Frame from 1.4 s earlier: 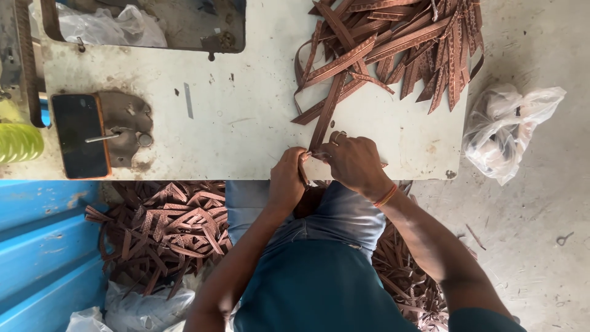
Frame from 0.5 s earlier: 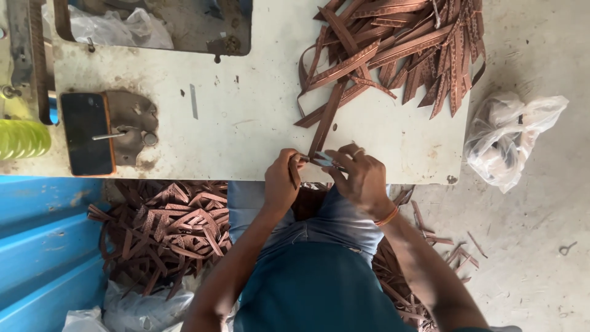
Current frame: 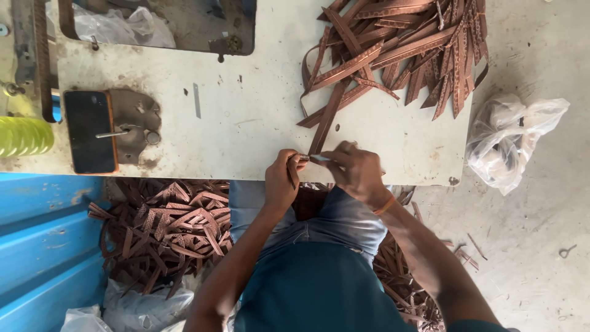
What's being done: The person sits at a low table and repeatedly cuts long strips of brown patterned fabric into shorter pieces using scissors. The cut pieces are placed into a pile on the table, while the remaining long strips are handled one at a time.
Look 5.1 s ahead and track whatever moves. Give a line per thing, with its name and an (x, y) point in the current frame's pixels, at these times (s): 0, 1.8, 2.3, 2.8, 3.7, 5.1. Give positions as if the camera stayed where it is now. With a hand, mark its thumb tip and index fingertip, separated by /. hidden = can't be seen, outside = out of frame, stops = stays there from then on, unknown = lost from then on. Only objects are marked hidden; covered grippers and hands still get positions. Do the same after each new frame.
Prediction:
small metal thread snips: (321, 160) (349, 154) (350, 168) (349, 141) (364, 163) (332, 157)
brown V-shaped strap: (362, 81) (350, 142) (384, 100) (351, 118) (373, 120) (347, 122)
right hand: (323, 162)/(324, 158) (336, 151)/(348, 142) (341, 163)/(335, 164) (345, 144)/(349, 139) (346, 160)/(358, 141) (337, 160)/(336, 153)

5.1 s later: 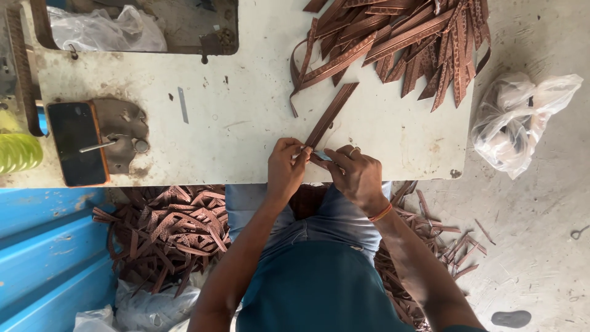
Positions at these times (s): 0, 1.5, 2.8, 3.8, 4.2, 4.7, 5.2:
small metal thread snips: (324, 157) (322, 152) (319, 157) (337, 150) (330, 156) (321, 155) (321, 153)
brown V-shaped strap: (319, 132) (311, 149) (305, 150) (298, 148) (309, 148) (307, 148) (302, 149)
left hand: (310, 148)/(308, 150) (310, 157)/(308, 151) (300, 150)/(302, 148) (300, 150)/(299, 148) (308, 149)/(304, 146) (301, 149)/(300, 147) (297, 147)/(297, 148)

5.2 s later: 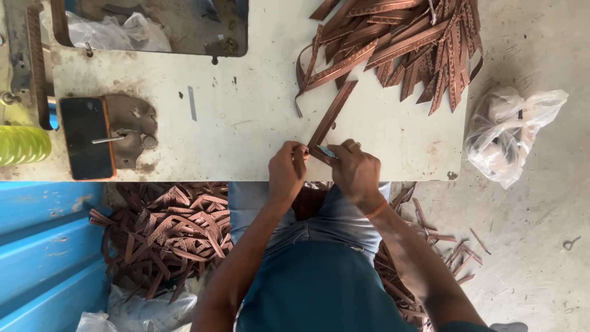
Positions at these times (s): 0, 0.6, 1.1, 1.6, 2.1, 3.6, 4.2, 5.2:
small metal thread snips: (326, 152) (335, 157) (318, 151) (327, 152) (348, 161) (342, 136) (320, 148) (343, 156)
brown V-shaped strap: (320, 133) (322, 133) (320, 130) (319, 132) (338, 134) hidden hidden hidden
brown V-shaped strap: (332, 72) (332, 72) (332, 72) (332, 72) (332, 72) (319, 137) (307, 129) (315, 132)
left hand: (303, 146)/(302, 148) (298, 146)/(298, 146) (298, 147)/(299, 148) (295, 146)/(296, 147) (291, 184)/(294, 187) (307, 154)/(310, 162) (299, 149)/(296, 144) (307, 145)/(307, 144)
right hand: (326, 156)/(330, 149) (328, 161)/(337, 146) (316, 157)/(318, 146) (327, 152)/(327, 147) (336, 167)/(338, 158) (328, 143)/(330, 130) (318, 147)/(327, 122) (327, 154)/(336, 138)

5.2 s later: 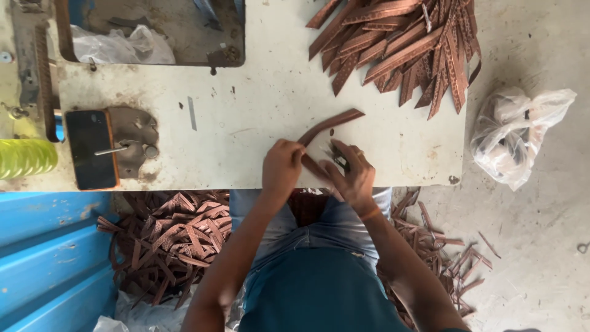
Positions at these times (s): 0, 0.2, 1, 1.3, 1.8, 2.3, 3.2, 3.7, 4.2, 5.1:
small metal thread snips: (338, 160) (321, 168) (319, 156) (314, 152) (317, 155) (312, 152) (313, 151) (311, 152) (314, 151) (316, 156)
right hand: (323, 158)/(331, 142) (323, 168)/(323, 158) (320, 161)/(322, 152) (316, 155)/(316, 151) (319, 159)/(319, 152) (318, 155)/(316, 150) (322, 154)/(316, 150) (315, 156)/(316, 149) (322, 148)/(324, 152) (318, 160)/(319, 148)

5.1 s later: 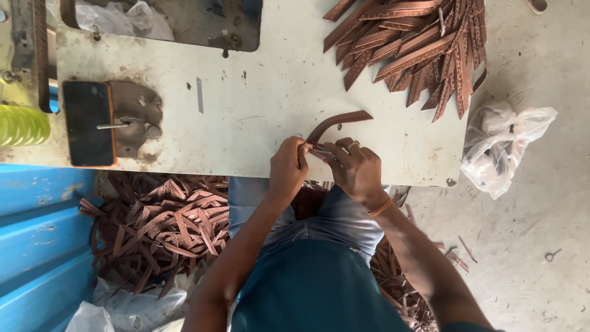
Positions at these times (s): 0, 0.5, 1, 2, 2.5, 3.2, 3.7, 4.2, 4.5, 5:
small metal thread snips: (324, 153) (320, 150) (324, 151) (316, 148) (334, 152) (313, 147) (321, 157) (313, 152) (309, 149) (313, 145)
left hand: (305, 145)/(304, 145) (305, 152)/(304, 146) (302, 148)/(302, 147) (299, 145)/(302, 146) (287, 143)/(292, 146) (286, 143)/(289, 145) (280, 148)/(283, 151) (282, 148)/(284, 148) (285, 150)/(287, 150) (286, 153)/(288, 151)
right hand: (325, 157)/(327, 146) (325, 153)/(321, 149) (329, 155)/(327, 146) (323, 151)/(323, 148) (326, 158)/(337, 147) (314, 152)/(313, 144) (317, 161)/(324, 155) (314, 157)/(318, 144) (312, 155)/(313, 143) (317, 146)/(314, 141)

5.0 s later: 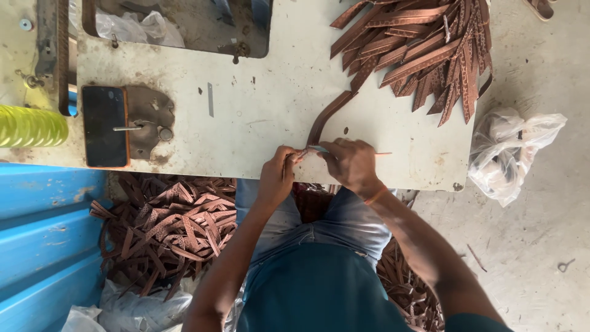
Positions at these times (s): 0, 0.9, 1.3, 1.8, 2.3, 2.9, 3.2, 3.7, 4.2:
small metal thread snips: (320, 148) (256, 201) (320, 153) (392, 100) (401, 131) (338, 148) (334, 145) (331, 152) (332, 164)
brown V-shaped strap: (315, 134) (218, 194) hidden hidden hidden hidden hidden hidden hidden
brown V-shaped strap: (415, 65) (415, 65) (415, 65) (351, 112) (364, 131) (310, 140) (302, 145) (307, 138) (315, 142)
bunch of brown straps: (424, 53) (424, 53) (421, 37) (381, 52) stops
left hand: (293, 156)/(295, 154) (310, 195)/(311, 194) (312, 192)/(309, 187) (314, 198)/(309, 186) (323, 207)/(325, 200) (305, 156)/(310, 155) (302, 159)/(297, 158) (298, 151)/(295, 147) (308, 155)/(305, 152)
right hand: (323, 149)/(321, 144) (276, 204)/(265, 182) (448, 51)/(467, 46) (385, 97)/(423, 80) (382, 131)/(396, 122) (324, 150)/(323, 145) (317, 150)/(326, 150) (313, 155)/(320, 144) (324, 166)/(329, 151)

